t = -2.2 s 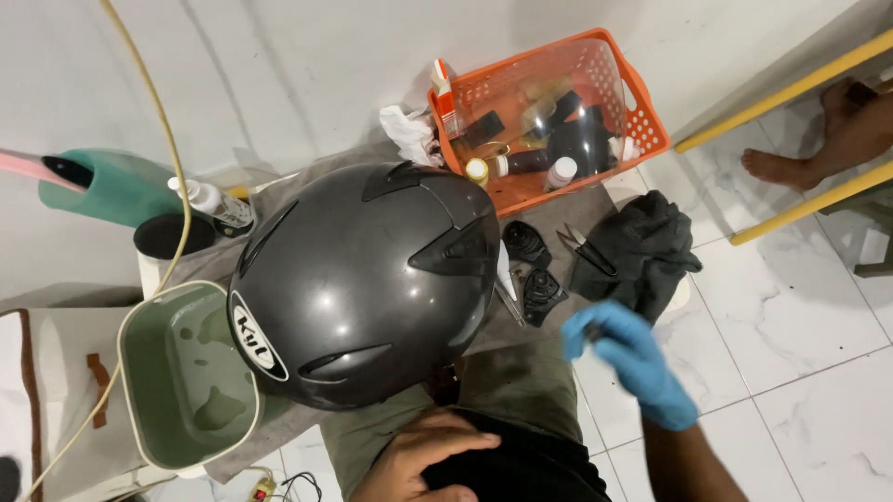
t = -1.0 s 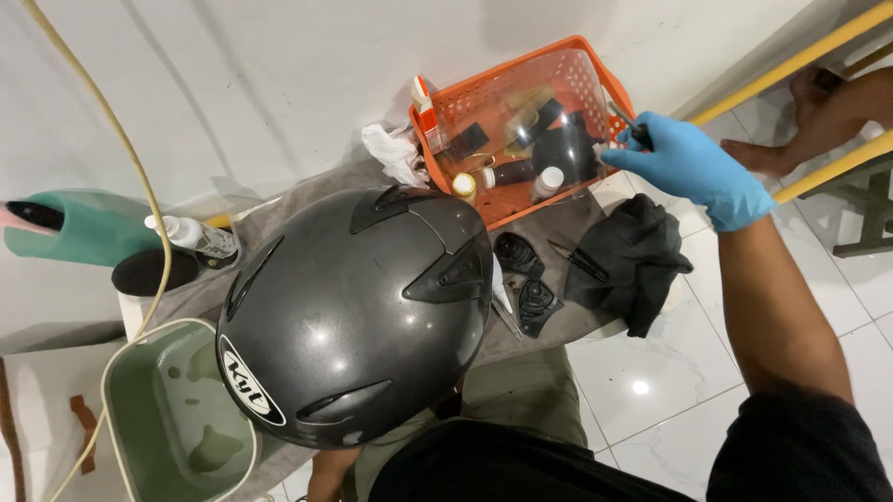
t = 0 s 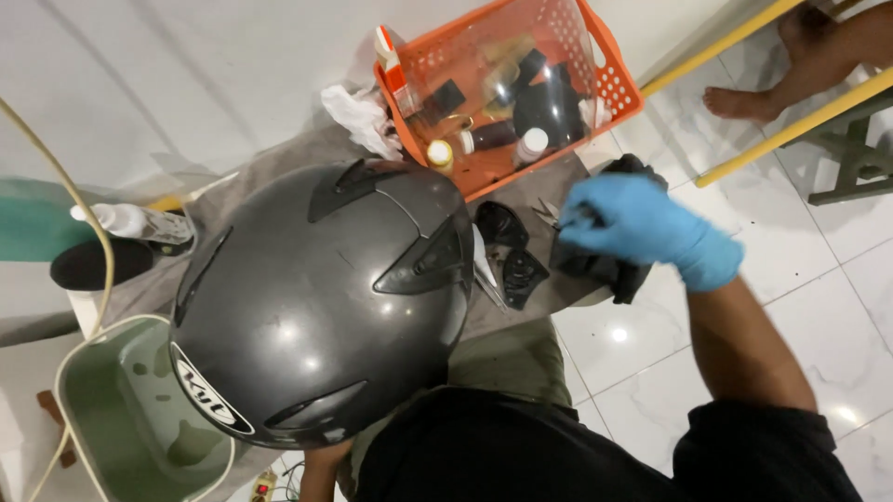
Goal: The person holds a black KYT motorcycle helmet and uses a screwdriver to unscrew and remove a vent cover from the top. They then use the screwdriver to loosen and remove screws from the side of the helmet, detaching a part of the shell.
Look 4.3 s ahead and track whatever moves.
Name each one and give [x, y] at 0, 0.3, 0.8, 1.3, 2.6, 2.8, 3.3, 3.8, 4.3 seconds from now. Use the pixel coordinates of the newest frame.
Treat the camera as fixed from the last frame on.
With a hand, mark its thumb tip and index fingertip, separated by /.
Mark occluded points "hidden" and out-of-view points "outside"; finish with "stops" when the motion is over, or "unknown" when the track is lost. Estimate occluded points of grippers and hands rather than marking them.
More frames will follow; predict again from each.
dark gray KYT helmet: [321, 303] [321, 303] [321, 303] [334, 311] [300, 304] [296, 303] [308, 289] [303, 294] [291, 309]
black-handled screwdriver: [579, 218] [507, 276] [537, 250] [545, 286] [483, 329] [483, 326] [594, 265] [534, 235] [608, 245]
black visor mounting plate: [522, 278] [522, 278] [522, 278] [532, 286] [381, 394] [369, 406] [516, 315] [521, 319] [495, 382]
black visor mounting plate: [501, 223] [501, 223] [501, 223] [501, 223] [501, 223] [501, 223] [501, 223] [501, 223] [541, 222]
left hand: [379, 489]/[362, 463] [391, 444]/[389, 420] [381, 438]/[315, 426] [396, 410]/[356, 381] [384, 413]/[334, 410] [376, 407]/[328, 400] [367, 402]/[311, 389] [364, 411]/[312, 395] [353, 415]/[297, 396]
right hand: [562, 237]/[566, 211] [505, 277]/[506, 271] [528, 257]/[542, 264] [533, 305]/[556, 288] [405, 365]/[464, 365] [400, 359]/[458, 365] [536, 274]/[576, 282] [523, 247]/[544, 254] [545, 247]/[580, 263]

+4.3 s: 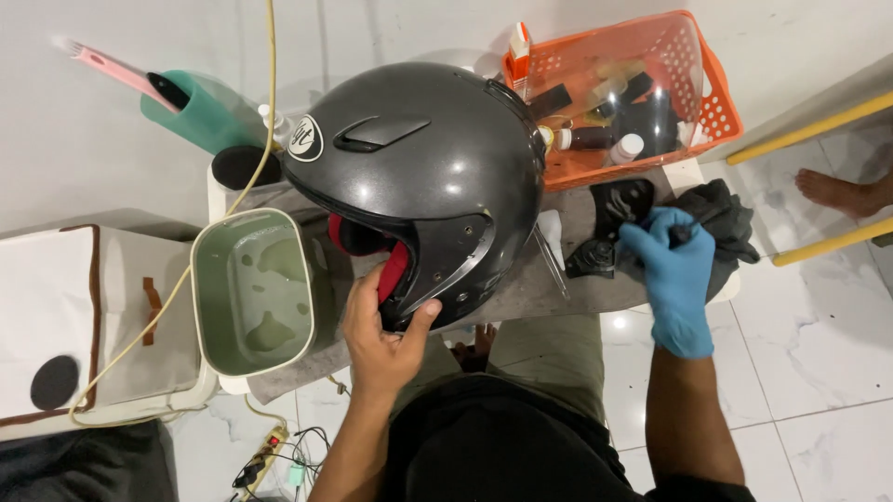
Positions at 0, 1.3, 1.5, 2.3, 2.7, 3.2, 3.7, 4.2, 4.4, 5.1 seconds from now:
dark gray KYT helmet: [416, 185] [411, 174] [413, 173] [423, 176] [428, 172] [420, 170] [410, 171] stops
black-handled screwdriver: [682, 233] [481, 297] [480, 294] [580, 232] [583, 239] [635, 233] [509, 242] [503, 207] [509, 205] [522, 251]
black visor mounting plate: [621, 204] [436, 237] [434, 233] [443, 238] [445, 236] [444, 225] [431, 223] stops
left hand: [434, 295]/[394, 266] [410, 289]/[401, 244] [418, 280]/[412, 233] [436, 269]/[415, 235] [436, 262]/[417, 231] [433, 254]/[413, 223] [433, 254]/[412, 218] [432, 253]/[412, 220] [432, 255]/[411, 221] [420, 249]/[401, 216]
right hand: [620, 227]/[651, 246] [433, 261]/[473, 291] [432, 258]/[473, 288] [568, 242]/[588, 241] [571, 240]/[592, 252] [550, 248]/[600, 256] [451, 224]/[492, 253] [449, 217]/[497, 234] [454, 220]/[501, 234] [540, 270]/[528, 236]

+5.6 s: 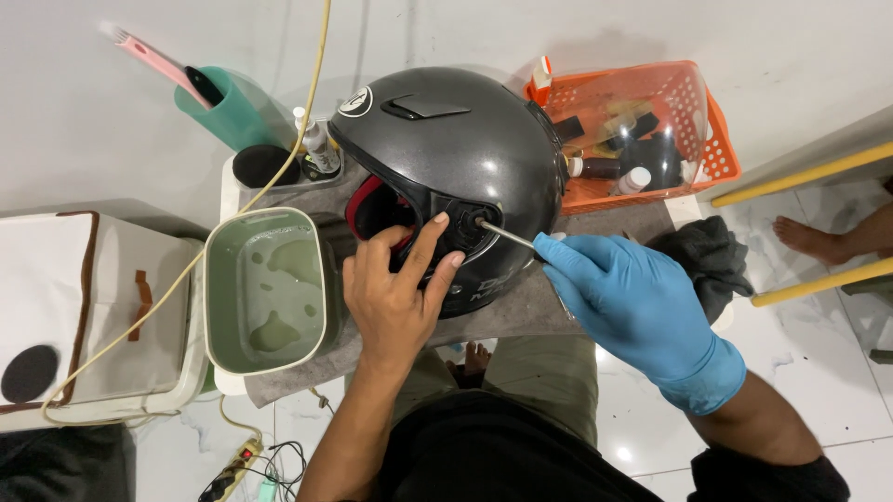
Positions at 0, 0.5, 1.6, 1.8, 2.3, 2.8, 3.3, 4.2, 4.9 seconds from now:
dark gray KYT helmet: [451, 181] [442, 181] stops
black-handled screwdriver: [534, 247] [500, 228] [479, 213] [479, 216] [488, 213] [489, 210] [489, 208] hidden [499, 204]
black visor mounting plate: [469, 226] [469, 218] [461, 216] [462, 215] stops
left hand: [456, 252]/[439, 219] [458, 244]/[442, 209] [463, 247]/[437, 206] [459, 244]/[437, 206] [459, 240]/[437, 200] [462, 238]/[444, 199] [461, 237]/[442, 196] [476, 247]/[445, 198] [484, 258]/[427, 228]
right hand: [555, 266]/[538, 236] [535, 251]/[540, 270] [554, 183]/[562, 219] [531, 189]/[562, 232] [550, 192]/[561, 233] [555, 203]/[553, 224] [550, 189]/[559, 219] [528, 201]/[558, 234] [581, 202]/[559, 210]

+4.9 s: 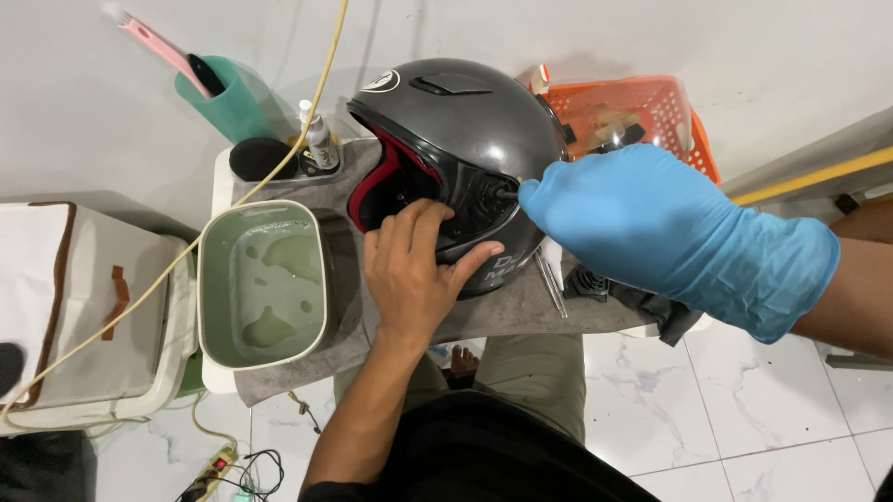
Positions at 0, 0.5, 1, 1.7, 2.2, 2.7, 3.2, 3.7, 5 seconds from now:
dark gray KYT helmet: [458, 170] [461, 169] [467, 169] [468, 169] [468, 168] [472, 171] [480, 163] [490, 154] [488, 150]
black-handled screwdriver: [513, 195] [511, 195] [512, 198] [514, 195] [518, 199] [529, 200] [634, 209] [575, 257] [606, 287]
black visor mounting plate: [487, 199] [487, 199] [489, 201] [490, 200] [494, 201] [497, 201] [492, 192] stops
left hand: [503, 245]/[445, 216] [502, 243]/[452, 207] [504, 244]/[457, 208] [501, 241]/[453, 210] [501, 239]/[454, 211] [503, 242]/[457, 215] [501, 232]/[454, 203] stops
right hand: [593, 194]/[571, 202] [584, 193]/[571, 204] [584, 200]/[572, 210] [550, 195]/[583, 221] [588, 212]/[571, 217] [580, 215]/[574, 225] [638, 226]/[617, 173] [561, 277]/[583, 278] [601, 305]/[612, 294]

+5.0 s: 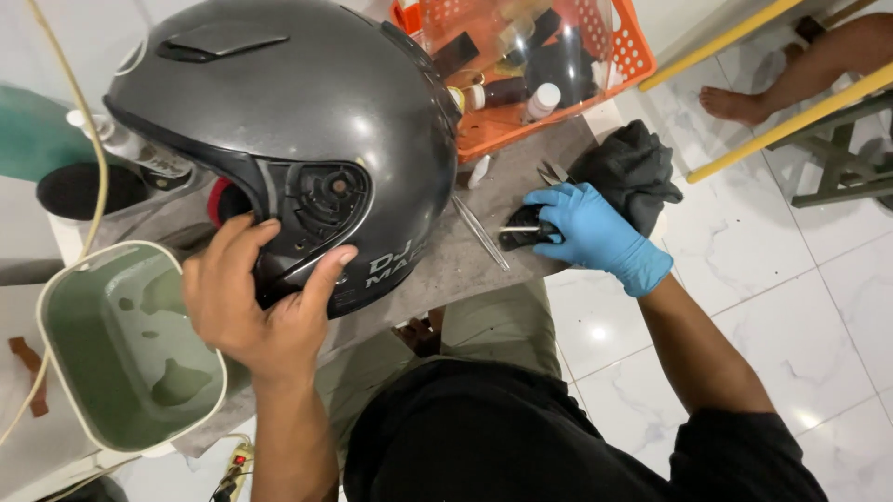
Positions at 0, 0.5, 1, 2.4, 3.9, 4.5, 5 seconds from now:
dark gray KYT helmet: [293, 151] [295, 148] [295, 153] [264, 177] [264, 175] [261, 175] [256, 182]
black-handled screwdriver: [539, 229] [606, 155] [550, 198] [346, 206] [357, 208] [366, 256] [339, 263]
black visor mounting plate: [523, 229] [574, 152] [523, 162] [523, 162] hidden hidden hidden
black visor mounting plate: [322, 198] [324, 196] [318, 195] [293, 196] [307, 194] stops
left hand: [354, 250]/[273, 233] [356, 245]/[272, 232] [344, 242]/[270, 229] [298, 267]/[294, 255] [289, 255]/[291, 253] stops
right hand: [536, 251]/[547, 235] [578, 177]/[577, 128] [550, 209]/[560, 203] [300, 258]/[324, 257] [363, 236]/[354, 205] [400, 259]/[351, 241] [368, 250]/[387, 253]

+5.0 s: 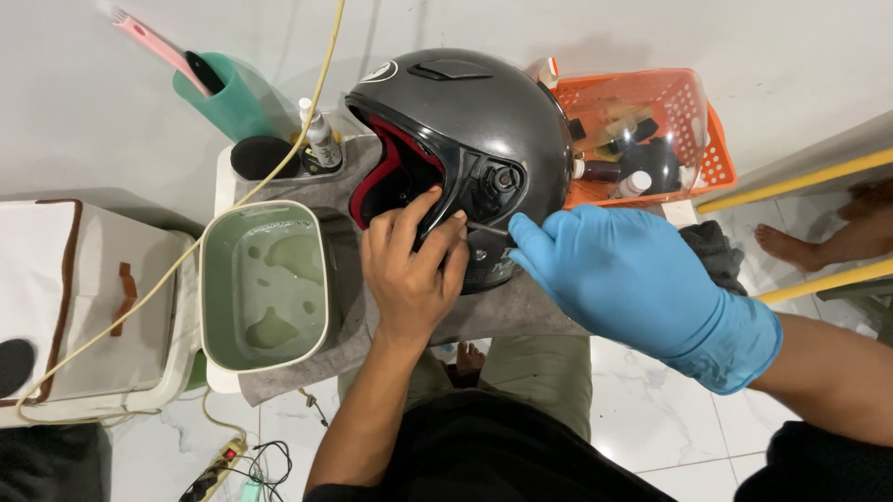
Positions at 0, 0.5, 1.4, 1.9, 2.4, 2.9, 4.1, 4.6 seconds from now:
dark gray KYT helmet: [460, 165] [450, 162] [434, 165] [435, 165] [433, 167] [435, 165] [453, 162] [468, 161]
black-handled screwdriver: [505, 234] hidden hidden hidden [480, 224] [477, 222] [539, 210] [588, 134]
black visor mounting plate: [493, 187] [488, 184] [489, 163] [488, 170] [491, 170] [491, 168] [505, 173] [513, 180]
left hand: [455, 225]/[461, 220] [469, 239]/[457, 215] [479, 222]/[454, 197] [476, 223]/[457, 196] [488, 227]/[457, 196] [488, 225]/[457, 195] [474, 230]/[480, 209] [487, 223]/[482, 219]
right hand: [532, 230]/[545, 236] [519, 233]/[533, 271] [517, 195]/[528, 226] [509, 225]/[538, 265] [529, 195]/[551, 223] [540, 198]/[541, 214] [558, 226]/[538, 188] [596, 156]/[566, 178]

